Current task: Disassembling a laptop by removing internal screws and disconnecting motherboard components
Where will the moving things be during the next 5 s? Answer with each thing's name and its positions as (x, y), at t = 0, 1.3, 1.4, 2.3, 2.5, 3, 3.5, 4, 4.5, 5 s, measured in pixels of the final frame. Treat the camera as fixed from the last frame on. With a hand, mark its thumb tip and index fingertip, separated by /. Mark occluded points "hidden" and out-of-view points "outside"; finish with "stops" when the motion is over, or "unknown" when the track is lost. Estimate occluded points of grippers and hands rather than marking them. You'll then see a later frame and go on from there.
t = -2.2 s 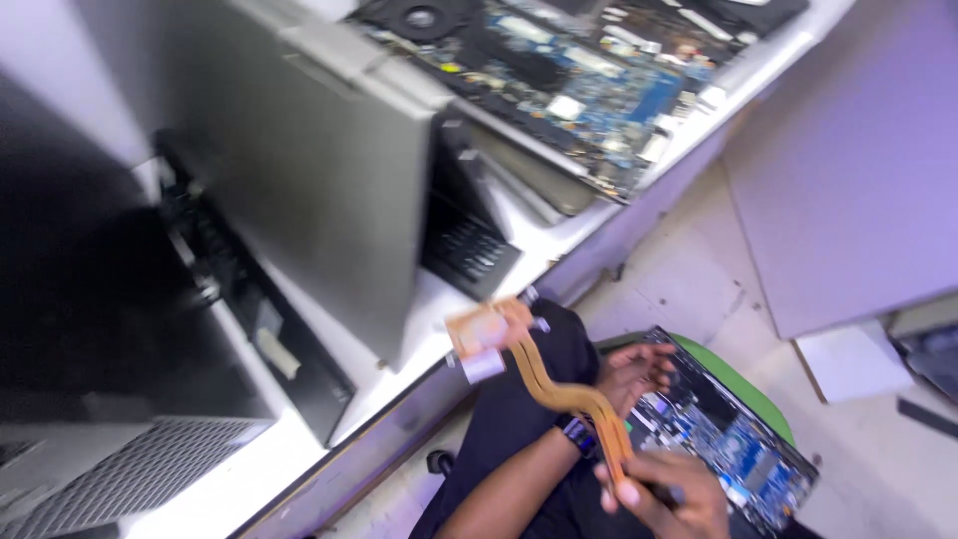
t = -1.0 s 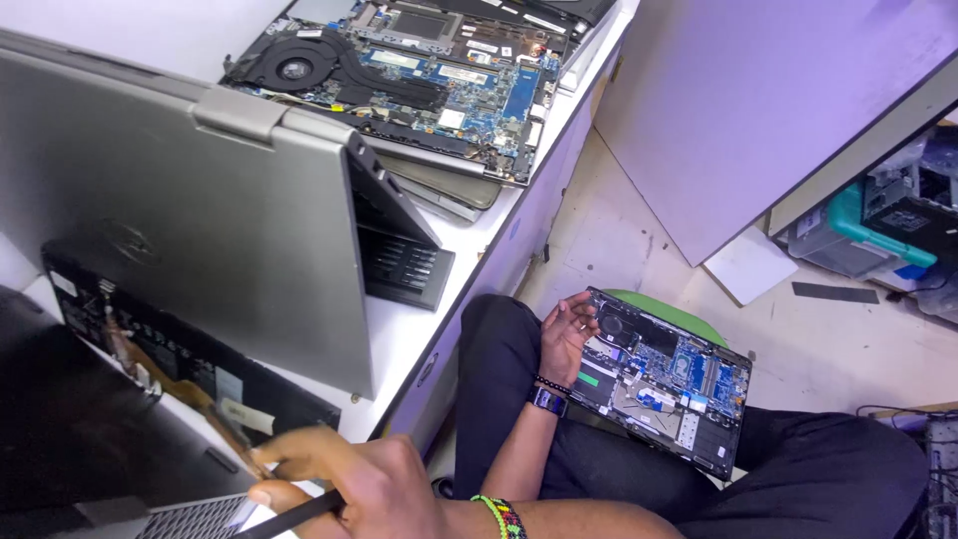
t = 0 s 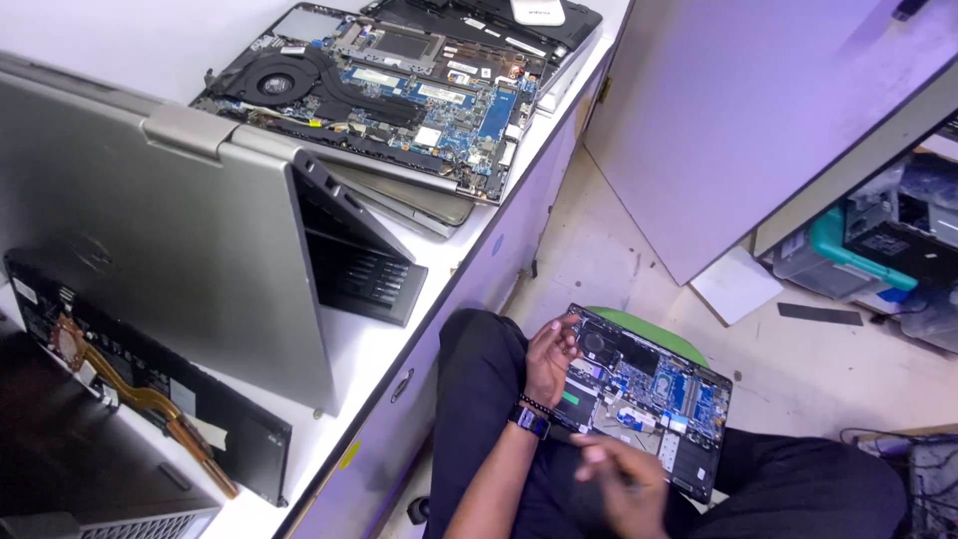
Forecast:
black precision screwdriver: hidden (774, 476) (761, 469) (770, 483) (762, 479) (752, 473) (739, 468) (738, 417) (749, 335) (761, 336)
opened laptop with blue motherboard and bare CPU: (644, 401) (608, 398) (607, 399) (606, 399) (613, 400) (619, 407) stops
left hand: (557, 324)/(575, 317) (640, 413)/(648, 397) (636, 409)/(641, 397) (641, 423)/(644, 417) (641, 430)/(642, 423) (608, 375)/(613, 351) (598, 369)/(606, 358) (607, 353)/(631, 320) (642, 364)/(621, 364) (606, 364)/(606, 361)
right hand: (592, 448)/(577, 439) (752, 450)/(742, 439) (736, 445)/(731, 438) (738, 450)/(735, 443) (730, 448)/(728, 443) (719, 445)/(717, 438) (708, 442)/(704, 435) (707, 392)/(708, 385) (724, 330)/(720, 326) (733, 327)/(731, 322)

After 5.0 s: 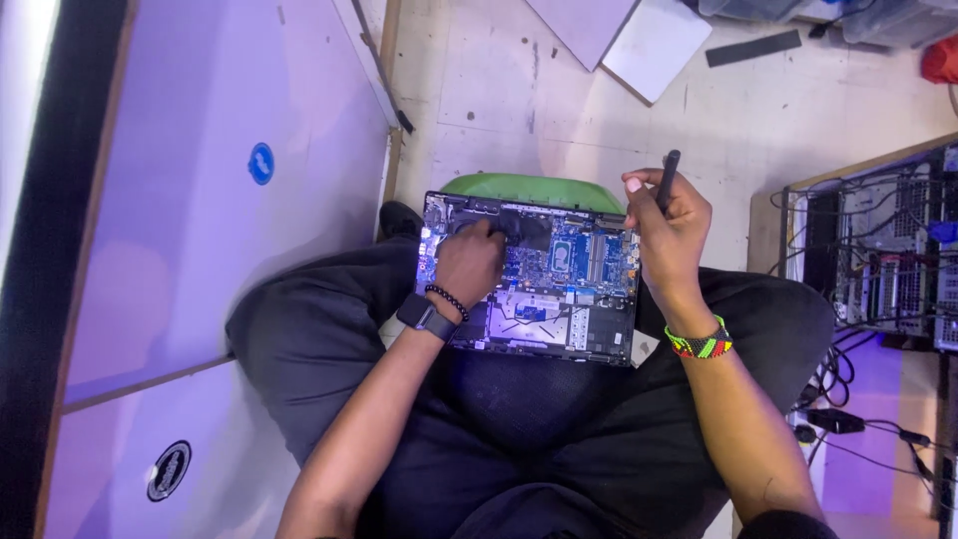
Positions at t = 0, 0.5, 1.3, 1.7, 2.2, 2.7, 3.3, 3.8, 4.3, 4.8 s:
black precision screwdriver: (666, 184) (676, 190) (692, 185) (695, 184) (693, 183) (693, 181) (699, 182) stops
left hand: (496, 253)/(496, 248) (502, 246)/(499, 235) (506, 247)/(509, 230) (506, 250)/(511, 234) (507, 251)/(507, 234) (507, 251)/(506, 233) (508, 253)/(503, 231) (504, 252)/(503, 236) (505, 250)/(501, 234) (493, 249)/(494, 245)
right hand: (628, 180)/(625, 174) (634, 187)/(633, 179) (654, 182)/(652, 175) (659, 179)/(657, 173) (660, 177)/(657, 172) (659, 176)/(657, 171) (667, 176)/(663, 172) stops

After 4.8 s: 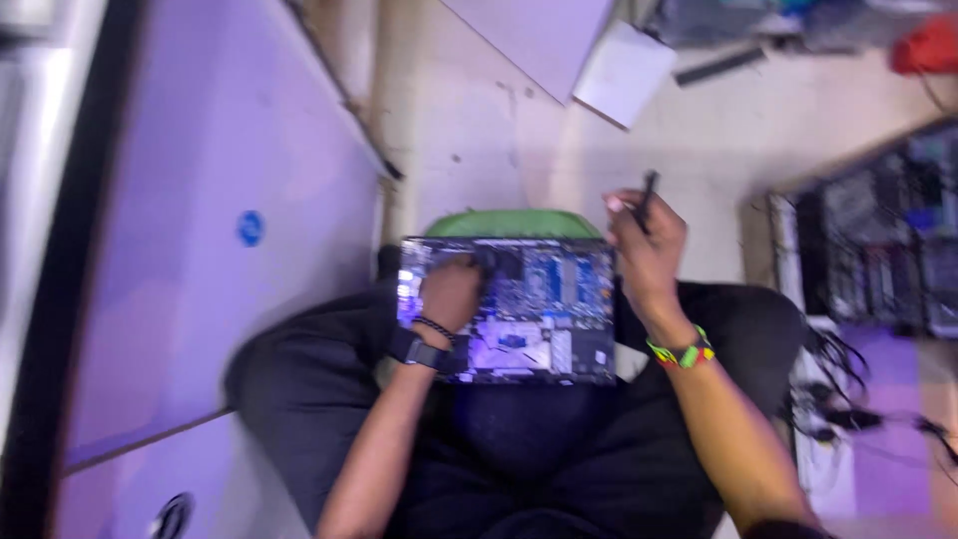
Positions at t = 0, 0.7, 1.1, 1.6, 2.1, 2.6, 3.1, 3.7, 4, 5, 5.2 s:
black precision screwdriver: (644, 204) (690, 190) (689, 193) (601, 216) (557, 247) (549, 244) (556, 243) (572, 235) (611, 219) (586, 219) (563, 202)
left hand: (473, 280)/(474, 276) (499, 281)/(489, 275) (526, 312)/(535, 293) (532, 256)/(540, 244) (530, 258)/(532, 249) (537, 253)/(537, 245) (533, 249)/(532, 240) (531, 280)/(536, 255) (542, 271)/(540, 253) (542, 249)/(547, 245) (509, 252)/(526, 237)
right hand: (608, 201)/(611, 195) (650, 187)/(644, 185) (673, 193)/(642, 189) (589, 224)/(586, 221) (560, 254)/(554, 236) (555, 255)/(553, 239) (558, 251)/(560, 243) (555, 235)/(554, 229) (590, 216)/(567, 221) (547, 231)/(556, 221) (538, 219)/(558, 190)

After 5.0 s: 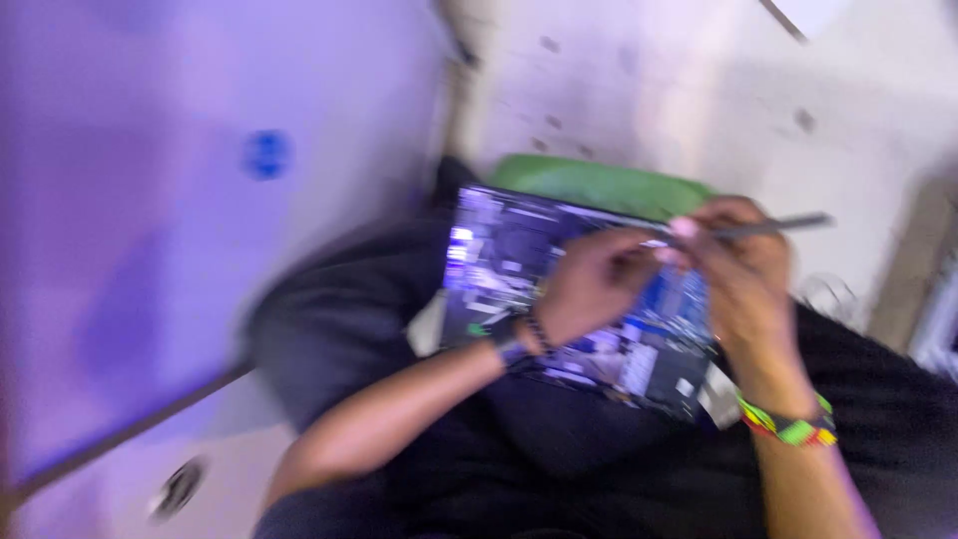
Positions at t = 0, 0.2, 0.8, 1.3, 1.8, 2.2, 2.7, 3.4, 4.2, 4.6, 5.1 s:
black precision screwdriver: (748, 229) (727, 200) (680, 217) (693, 243) (687, 259) (697, 294) (736, 283) (712, 246) (703, 242) (702, 242) (711, 254)
opened laptop with blue motherboard and bare CPU: (581, 304) (581, 304) (581, 304) (581, 304) (581, 304) (581, 304) (581, 304) (584, 285) stops
left hand: (664, 258)/(674, 253) (617, 256)/(648, 242) (581, 260)/(586, 236) (593, 263)/(597, 251) (583, 252)/(593, 235) (614, 274)/(617, 251) (646, 251)/(653, 237) (659, 235)/(662, 239) (667, 232)/(665, 229) stops
right hand: (678, 228)/(698, 217) (674, 217)/(723, 175) (644, 222)/(668, 202) (653, 254)/(681, 231) (652, 267)/(679, 247) (648, 294)/(673, 281) (707, 283)/(699, 267) (718, 248)/(727, 246) (714, 239)/(723, 244) (715, 239)/(724, 246) (701, 251)/(711, 245)

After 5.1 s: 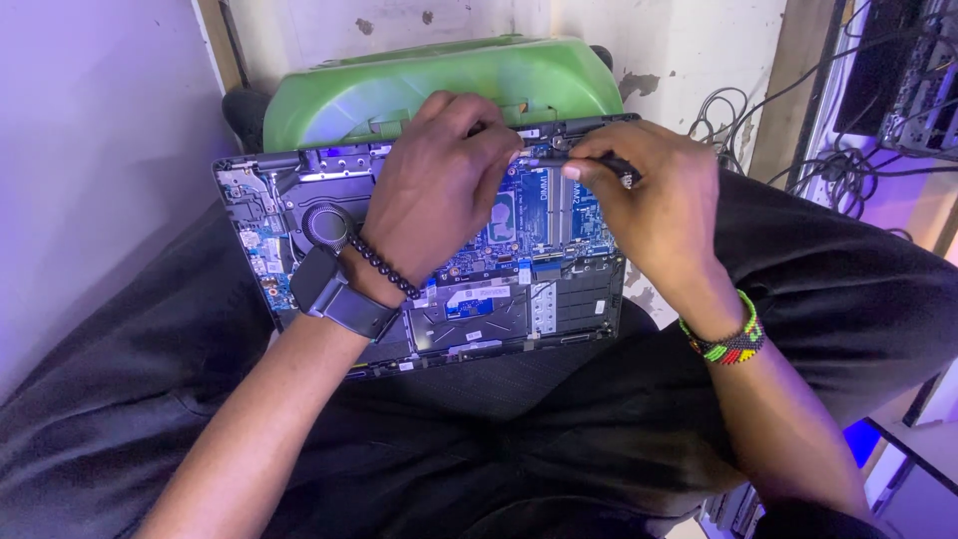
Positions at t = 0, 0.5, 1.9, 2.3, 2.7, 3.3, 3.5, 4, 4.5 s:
black precision screwdriver: (578, 162) (568, 157) (578, 160) (574, 160) (555, 165) (534, 148) (542, 144) stops
left hand: (514, 151)/(513, 147) (513, 149)/(512, 145) (509, 147)/(512, 152) (481, 143)/(509, 146) (471, 145)/(493, 145) (486, 169)/(492, 165) (488, 158)/(494, 138) (492, 125)/(479, 113) (502, 139)/(493, 127)
right hand: (564, 161)/(574, 149) (573, 148)/(587, 149) (565, 156)/(578, 149) (579, 152)/(588, 151) (540, 165)/(554, 155) (532, 147)/(533, 136) (525, 141)/(531, 132) stops

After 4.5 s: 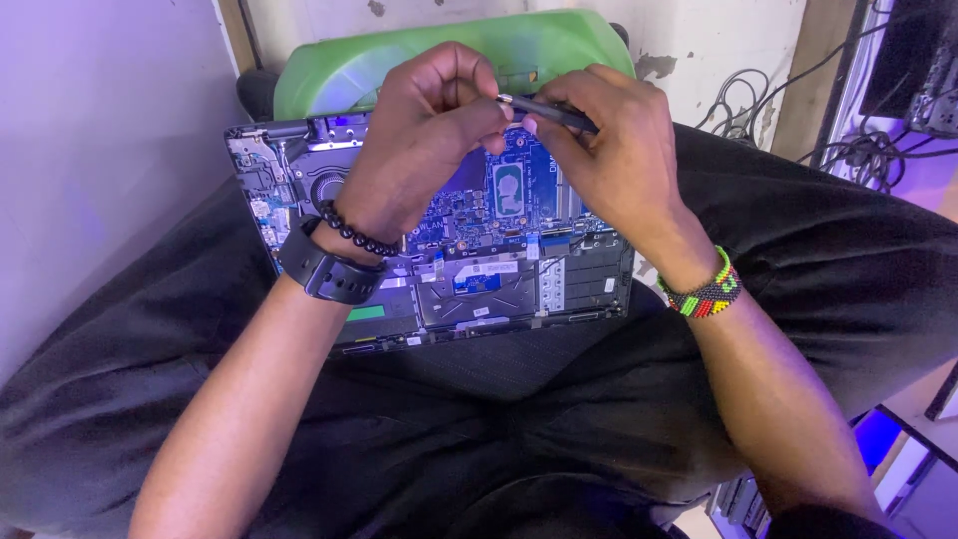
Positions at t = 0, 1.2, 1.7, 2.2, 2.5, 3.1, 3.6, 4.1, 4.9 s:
black precision screwdriver: (548, 112) (546, 110) (545, 113) (546, 112) (549, 111) (546, 110) (547, 107) (546, 106) (573, 103)
left hand: (508, 113)/(499, 100) (499, 106)/(496, 90) (524, 126)/(525, 103) (522, 139)/(527, 104) (531, 131)/(535, 106) (522, 123)/(522, 95) (502, 116)/(510, 86) (495, 113)/(503, 83) (503, 129)/(491, 110)
right hand: (531, 116)/(541, 106) (530, 118)/(541, 110) (539, 115)/(542, 113) (541, 120)/(544, 109) (540, 117)/(543, 115) (533, 118)/(541, 111) (528, 117)/(543, 109) (528, 117)/(546, 108) (553, 103)/(562, 108)

